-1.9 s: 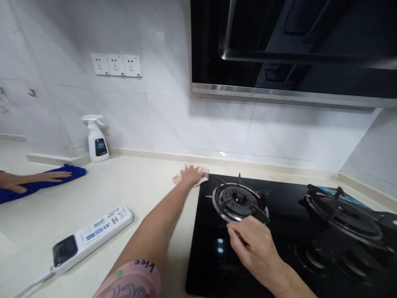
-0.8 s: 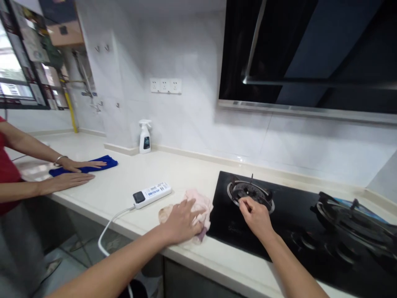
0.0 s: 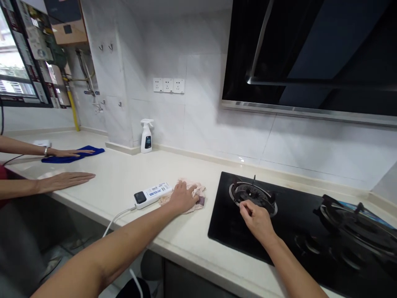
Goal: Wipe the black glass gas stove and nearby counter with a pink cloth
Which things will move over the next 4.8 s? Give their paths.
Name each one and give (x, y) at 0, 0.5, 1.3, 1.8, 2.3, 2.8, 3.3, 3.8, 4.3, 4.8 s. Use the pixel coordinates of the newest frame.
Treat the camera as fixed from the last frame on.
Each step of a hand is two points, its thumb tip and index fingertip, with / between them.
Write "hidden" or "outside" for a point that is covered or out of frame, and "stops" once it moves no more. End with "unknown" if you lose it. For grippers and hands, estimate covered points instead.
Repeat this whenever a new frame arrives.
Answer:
pink cloth: (185, 197) (195, 181) (217, 170) (216, 176) (213, 195) (215, 224) (216, 236) (208, 247) (210, 222) (209, 218)
left hand: (198, 197)/(196, 187) (207, 183)/(200, 174) (224, 170)/(220, 165) (229, 181)/(225, 175) (230, 205)/(228, 199) (231, 259)/(234, 247) (221, 273)/(227, 248) (196, 242)/(195, 240) (197, 209)/(202, 200) (185, 205)/(174, 207)
right hand: (241, 206)/(240, 211) (228, 211)/(227, 218) (231, 211)/(231, 220) (238, 206)/(236, 213) (252, 196)/(249, 200) (242, 204)/(241, 209) (233, 209)/(233, 212) (224, 224)/(229, 221) (239, 214)/(238, 212) (234, 206)/(233, 205)

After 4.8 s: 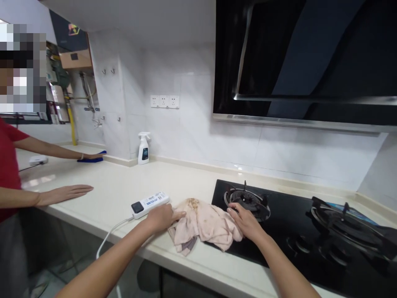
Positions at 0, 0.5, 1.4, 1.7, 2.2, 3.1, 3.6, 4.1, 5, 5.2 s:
pink cloth: (205, 223) (199, 218) (211, 226) (214, 231) (214, 236) (196, 197) (206, 179) (199, 195) (174, 223) (176, 213)
left hand: (182, 212)/(171, 215) (176, 194)/(175, 193) (215, 193)/(217, 191) (213, 213)/(213, 207) (228, 245)/(224, 221) (208, 193)/(205, 188) (217, 179)/(213, 175) (213, 199)/(210, 192) (185, 217)/(187, 207) (188, 209)/(186, 202)
right hand: (228, 210)/(228, 210) (227, 221)/(230, 221) (232, 206)/(230, 212) (231, 206)/(230, 210) (235, 207)/(233, 213) (220, 218)/(224, 230) (222, 215)/(228, 226) (234, 207)/(237, 218) (227, 216)/(233, 226) (229, 214)/(234, 224)

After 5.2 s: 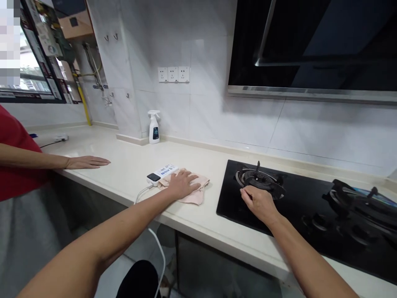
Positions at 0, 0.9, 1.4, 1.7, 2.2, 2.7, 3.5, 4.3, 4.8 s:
pink cloth: (188, 187) (220, 198) (243, 200) (237, 202) (257, 209) (285, 210) (234, 208) (270, 202) (290, 198)
left hand: (199, 184)/(197, 178) (226, 191)/(226, 183) (274, 232)/(269, 209) (257, 243)/(256, 253) outside (175, 237)/(179, 236) (202, 201)/(202, 195) (200, 198)/(200, 195) (202, 201)/(203, 197)
right hand: (241, 189)/(246, 199) (286, 172)/(279, 179) (259, 179)/(256, 184) (234, 198)/(232, 186) (249, 217)/(253, 207) (279, 208)/(288, 203) (227, 215)/(228, 202) unknown

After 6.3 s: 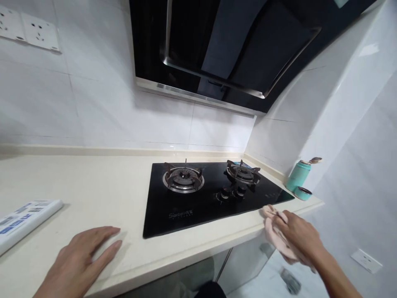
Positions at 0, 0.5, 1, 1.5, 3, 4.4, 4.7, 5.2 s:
pink cloth: (279, 233) (229, 159) (225, 171) (222, 182) (222, 176) (304, 252) (258, 188) (229, 183)
left hand: (117, 244)/(118, 234) (111, 242)/(111, 237) unknown
right hand: (276, 218)/(281, 226) (228, 151)/(230, 150) unknown

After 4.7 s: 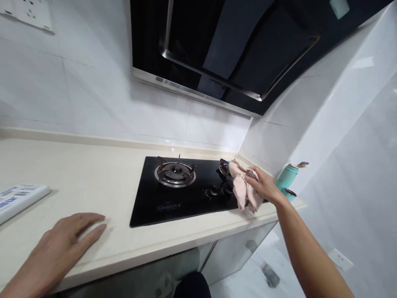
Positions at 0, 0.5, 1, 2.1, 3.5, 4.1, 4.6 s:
pink cloth: (244, 186) (219, 180) (220, 181) (228, 192) (259, 198) (241, 208) (168, 219)
left hand: (103, 226)/(103, 221) (101, 224)/(100, 219) (103, 227)/(103, 221) (101, 226)/(103, 220) (103, 227)/(103, 222) (106, 230)/(107, 222) (94, 223)/(97, 218)
right hand: (246, 177)/(245, 171) (219, 179)/(219, 178) (223, 188)/(221, 177) (230, 208)/(228, 194) (250, 189)/(253, 186) (235, 211)/(239, 208) (129, 225)/(138, 213)

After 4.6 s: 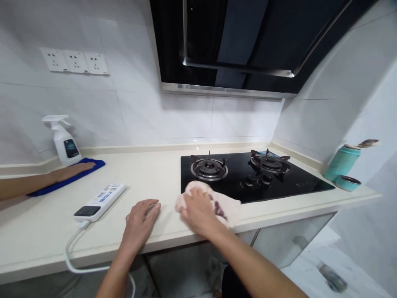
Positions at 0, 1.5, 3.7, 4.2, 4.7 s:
pink cloth: (210, 205) (170, 234) hidden (287, 195) (217, 217)
right hand: (180, 208)/(185, 199) (178, 245)/(170, 230) unknown

